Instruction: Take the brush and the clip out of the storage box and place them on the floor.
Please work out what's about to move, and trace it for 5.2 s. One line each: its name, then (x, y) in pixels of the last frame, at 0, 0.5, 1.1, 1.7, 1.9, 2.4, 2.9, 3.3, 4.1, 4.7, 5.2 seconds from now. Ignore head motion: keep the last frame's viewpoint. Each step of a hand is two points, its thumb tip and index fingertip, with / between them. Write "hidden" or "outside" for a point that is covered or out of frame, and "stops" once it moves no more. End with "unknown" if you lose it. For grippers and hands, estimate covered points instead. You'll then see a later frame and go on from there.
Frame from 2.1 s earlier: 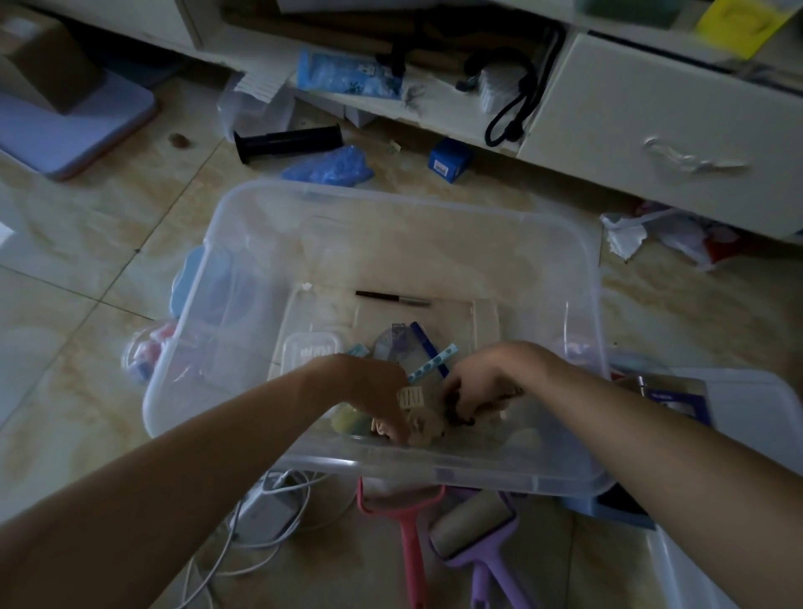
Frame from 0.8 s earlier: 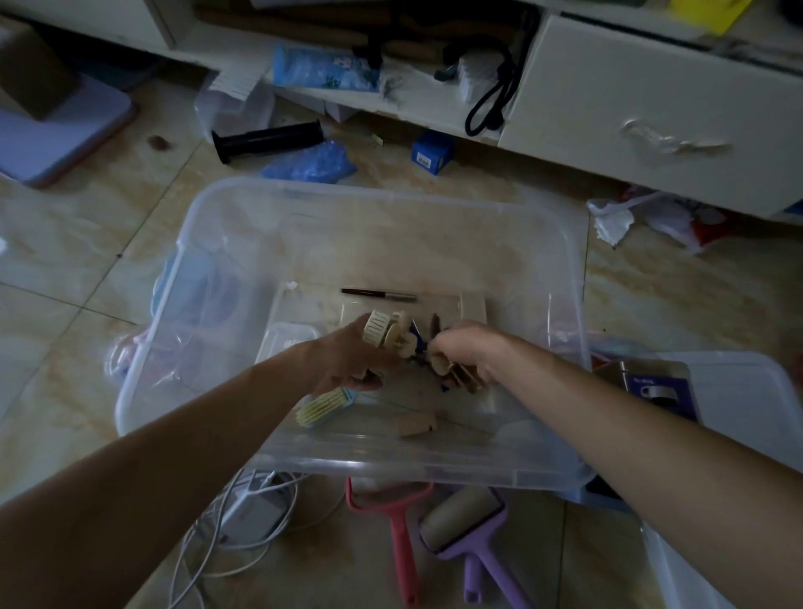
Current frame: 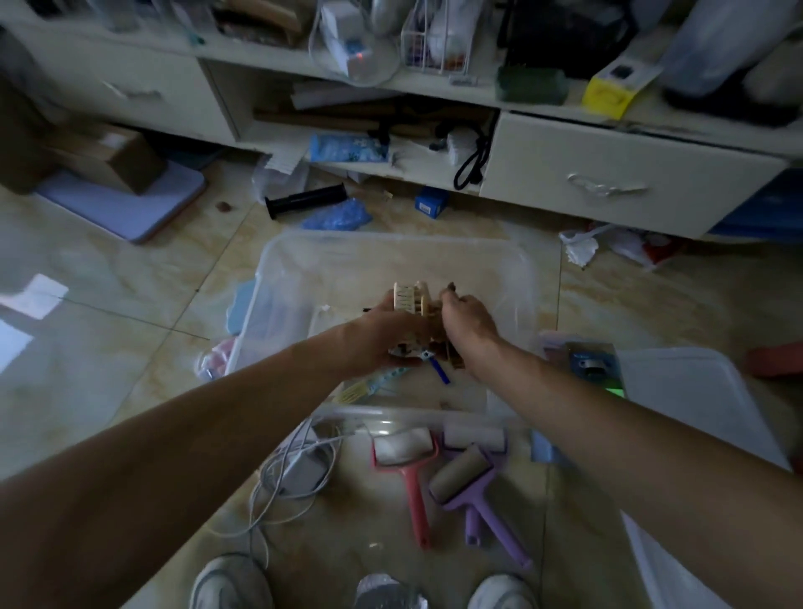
bunch of hair claw clips: (417, 314) (484, 496) (442, 452) (449, 453) (448, 453) (437, 460) stops
blue-handled scrub brush: (376, 380) (376, 380) (376, 380) (376, 380) (376, 380) (376, 380) (376, 380) (376, 394) (466, 425) (445, 498) (447, 477)
clear toothpick box: (325, 354) (325, 354) (325, 354) (325, 354) (325, 354) (325, 354) (328, 368) (334, 367) (326, 384) stops
left hand: (439, 335)/(431, 310) (545, 551)/(497, 491) (447, 455)/(435, 452) (465, 484)/(424, 442) (454, 484)/(416, 448) (433, 425)/(411, 439) (331, 359)/(327, 331) (343, 366)/(331, 343) (428, 396)/(424, 386) (455, 503)/(461, 500) (465, 512)/(466, 515)
right hand: (446, 283)/(437, 310) (495, 424)/(492, 456) (462, 427)/(468, 440) (467, 454)/(490, 431) (465, 454)/(485, 429) (470, 430)/(457, 436) (380, 366)/(368, 354) (391, 386)/(392, 379) (460, 432)/(459, 412) (453, 498)/(456, 513) (464, 479)/(461, 489)

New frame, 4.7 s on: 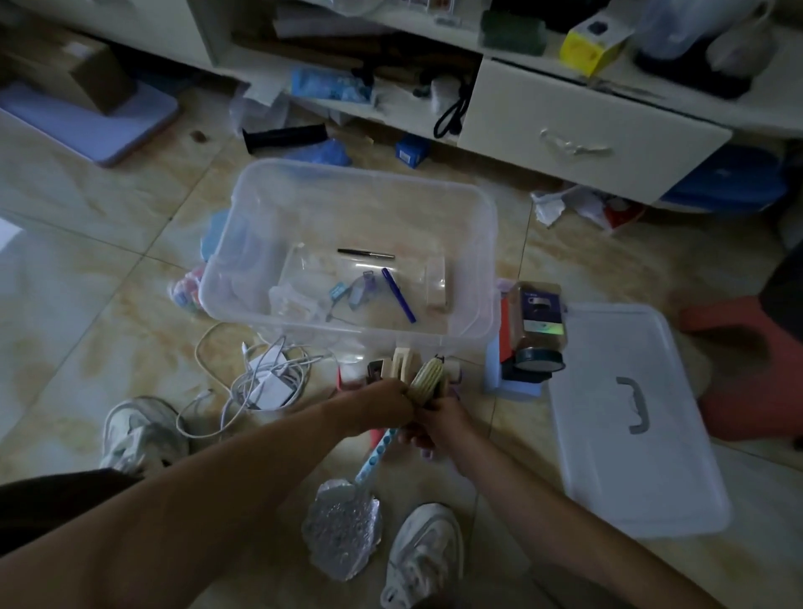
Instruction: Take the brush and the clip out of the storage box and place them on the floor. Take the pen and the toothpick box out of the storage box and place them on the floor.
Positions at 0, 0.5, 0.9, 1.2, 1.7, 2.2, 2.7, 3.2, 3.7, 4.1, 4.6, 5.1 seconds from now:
blue pen: (399, 295) (399, 295) (399, 295) (399, 295) (398, 296) (358, 263) (364, 274) (334, 266) (352, 277) (359, 311) (367, 301) (342, 196)
black and silver pen: (366, 254) (366, 254) (366, 254) (366, 254) (366, 254) (356, 258) hidden hidden hidden hidden hidden (384, 238)
clear toothpick box: (299, 304) (299, 304) (299, 304) (300, 300) (302, 294) (316, 319) (325, 323) (326, 322) (301, 307) (306, 252) (300, 225) (280, 214)
small light blue packets: (353, 290) (353, 290) (353, 290) (353, 290) (353, 290) (353, 290) (353, 290) (340, 295) (357, 299) (353, 282) (348, 257) (341, 227)
left hand: (407, 413)/(414, 413) (417, 422)/(418, 426) (415, 363)/(413, 370) (344, 258)/(347, 263) (300, 306)/(300, 269) (298, 336)/(307, 305) (316, 340)/(325, 309) (321, 336)/(320, 308) (308, 305)/(304, 295) (306, 251)/(307, 251) (296, 220)/(297, 226) (272, 209)/(276, 214)
right hand: (407, 412)/(409, 425) (419, 399)/(416, 408) (417, 354)/(418, 368) (396, 237)/(393, 250) (398, 288)/(405, 277) (369, 266)/(361, 258) (362, 281)/(370, 268) (341, 278)/(342, 265) (360, 284)/(358, 265) (359, 327)/(364, 287) (364, 318)/(376, 291) (314, 209)/(343, 214)

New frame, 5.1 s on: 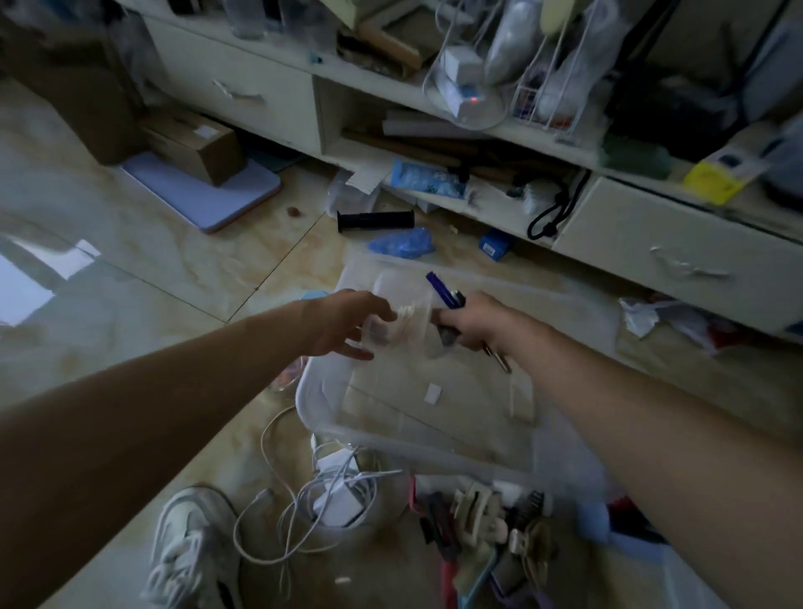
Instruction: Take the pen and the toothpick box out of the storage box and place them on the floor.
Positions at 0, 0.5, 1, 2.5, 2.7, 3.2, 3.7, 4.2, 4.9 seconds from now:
blue pen: (452, 301) (365, 277) (282, 284) (259, 344) (249, 352) (239, 379) (248, 368) (251, 398) (251, 398)
black and silver pen: (489, 349) (408, 335) (312, 329) (239, 408) hidden hidden hidden (243, 406) (243, 406)
clear toothpick box: (401, 324) (211, 378) (186, 457) (193, 474) stops
small light blue packets: (445, 331) (350, 316) (263, 321) (230, 355) (219, 362) (219, 388) stops
long clear plastic case: (522, 394) (522, 394) (522, 394) (522, 394) (522, 394) (522, 394) (522, 394) (522, 394) (509, 381)
left hand: (392, 317)/(388, 317) (202, 386)/(204, 383) (175, 473)/(178, 472) (226, 356)/(244, 360) (215, 359)/(227, 361) (212, 389)/(221, 391) (187, 387)/(197, 390) (307, 268)/(321, 260) (478, 462)/(477, 429)
right hand: (423, 313)/(446, 316) (324, 289)/(353, 307) (245, 300)/(264, 305) (221, 351)/(256, 352) (227, 358)/(252, 348) (222, 388)/(225, 373) (215, 404)/(213, 376) (523, 352)/(530, 362) (494, 380)/(505, 369)

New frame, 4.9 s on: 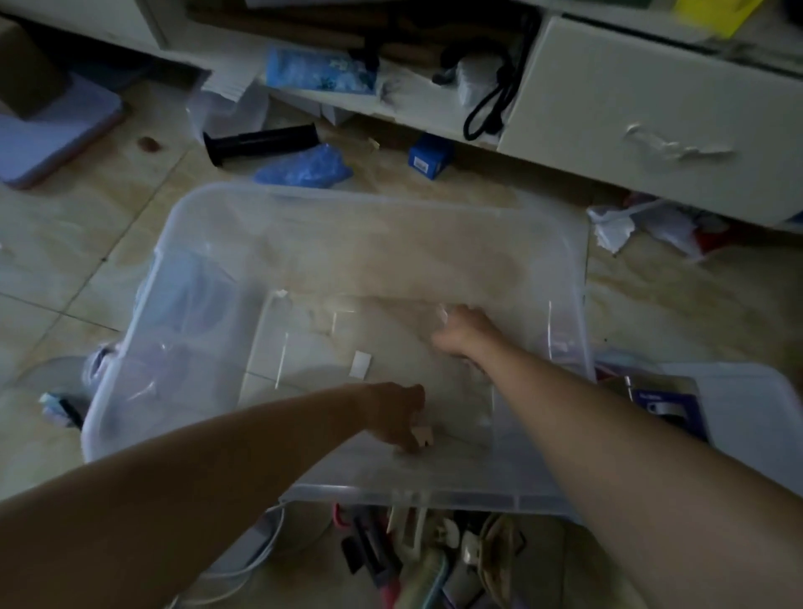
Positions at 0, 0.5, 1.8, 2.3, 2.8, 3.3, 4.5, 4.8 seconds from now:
long clear plastic case: (457, 333) (427, 337) (442, 351) (148, 224) (31, 368) (30, 377) (71, 400) (71, 400)
small tan block: (422, 434) (403, 452) (362, 363) hidden hidden hidden hidden hidden
left hand: (419, 449)/(419, 402) (413, 445)/(403, 431) (368, 359)/(358, 366) outside (21, 420)/(15, 434) (23, 445)/(10, 436) outside outside
right hand: (435, 337)/(450, 319) (398, 321)/(412, 343) (420, 365)/(426, 353) (99, 254)/(113, 228) (17, 389)/(41, 360) (10, 400)/(40, 360) outside/(9, 243) (418, 330)/(418, 315)

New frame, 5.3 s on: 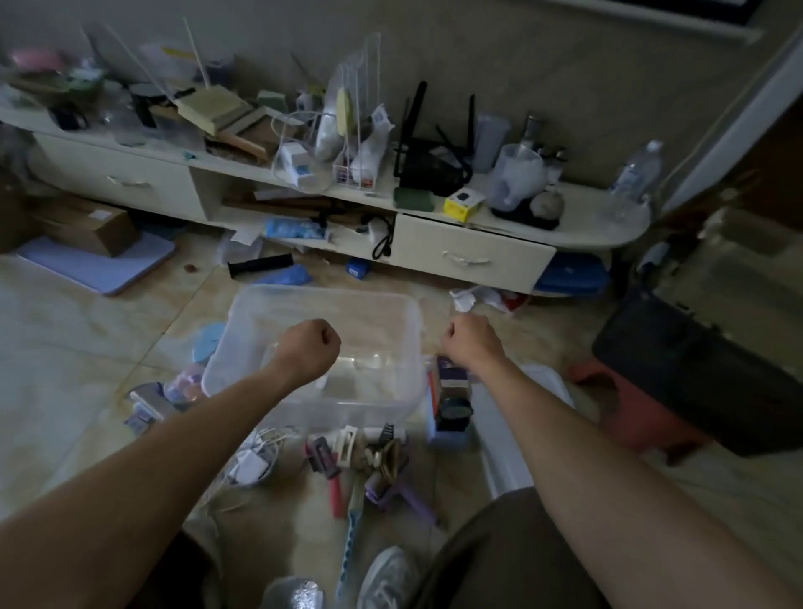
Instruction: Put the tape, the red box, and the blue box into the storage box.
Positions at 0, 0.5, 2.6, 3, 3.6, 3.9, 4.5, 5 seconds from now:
tape pack with purple label: (452, 392) (450, 384) (386, 360) stops
red and black box: (434, 392) (434, 392) (434, 392) (439, 385) (358, 343) (346, 358) (360, 354) (361, 354)
left hand: (332, 336)/(332, 347) (334, 350)/(339, 354) (322, 430)/(347, 407) (337, 410)/(345, 399) (327, 395)/(329, 396) stops
right hand: (451, 332)/(452, 341) (431, 371)/(458, 351) (424, 307)/(423, 315) (427, 391)/(458, 367) (346, 342)/(372, 309) (334, 360)/(349, 331) (361, 370)/(353, 355) (442, 317)/(443, 322)

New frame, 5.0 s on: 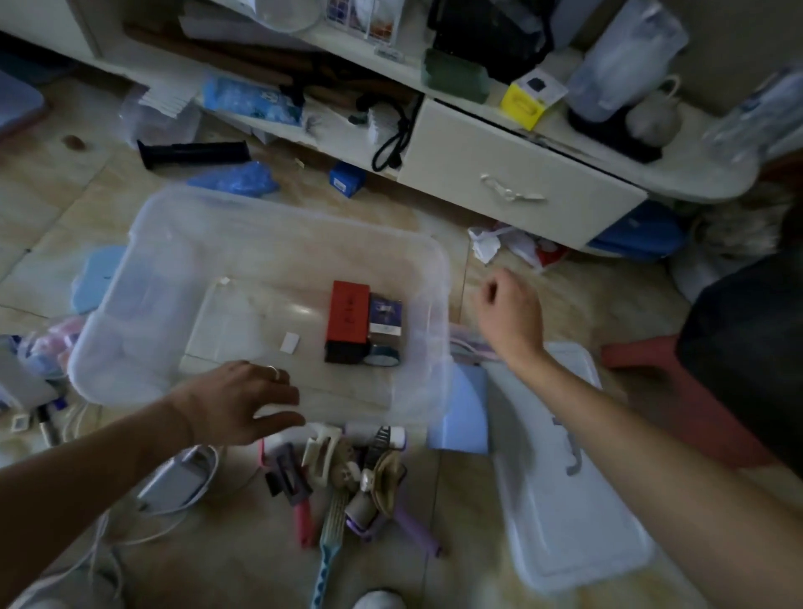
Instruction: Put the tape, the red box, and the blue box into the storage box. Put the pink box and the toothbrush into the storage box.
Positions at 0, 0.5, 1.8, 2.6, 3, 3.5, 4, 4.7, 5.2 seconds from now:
light blue box: (459, 408) (459, 405) (296, 311) (303, 312) stops
pink box and toothbrush: (470, 343) (470, 343) (470, 343) hidden hidden (467, 345) (459, 357) (459, 356) (494, 296)
left hand: (304, 414)/(301, 411) (300, 415)/(300, 409) (302, 409)/(303, 400) (301, 411)/(300, 410) (296, 410)/(298, 399) (304, 403)/(293, 406) (307, 404)/(290, 406) (308, 402)/(293, 404) (319, 416)/(311, 396)
right hand: (488, 288)/(488, 296) (436, 398)/(478, 373) (278, 295)/(317, 266) (334, 285)/(344, 267) (451, 294)/(449, 286) (444, 345)/(452, 325) (443, 395)/(444, 329) (439, 366)/(464, 335) (479, 324)/(517, 271)

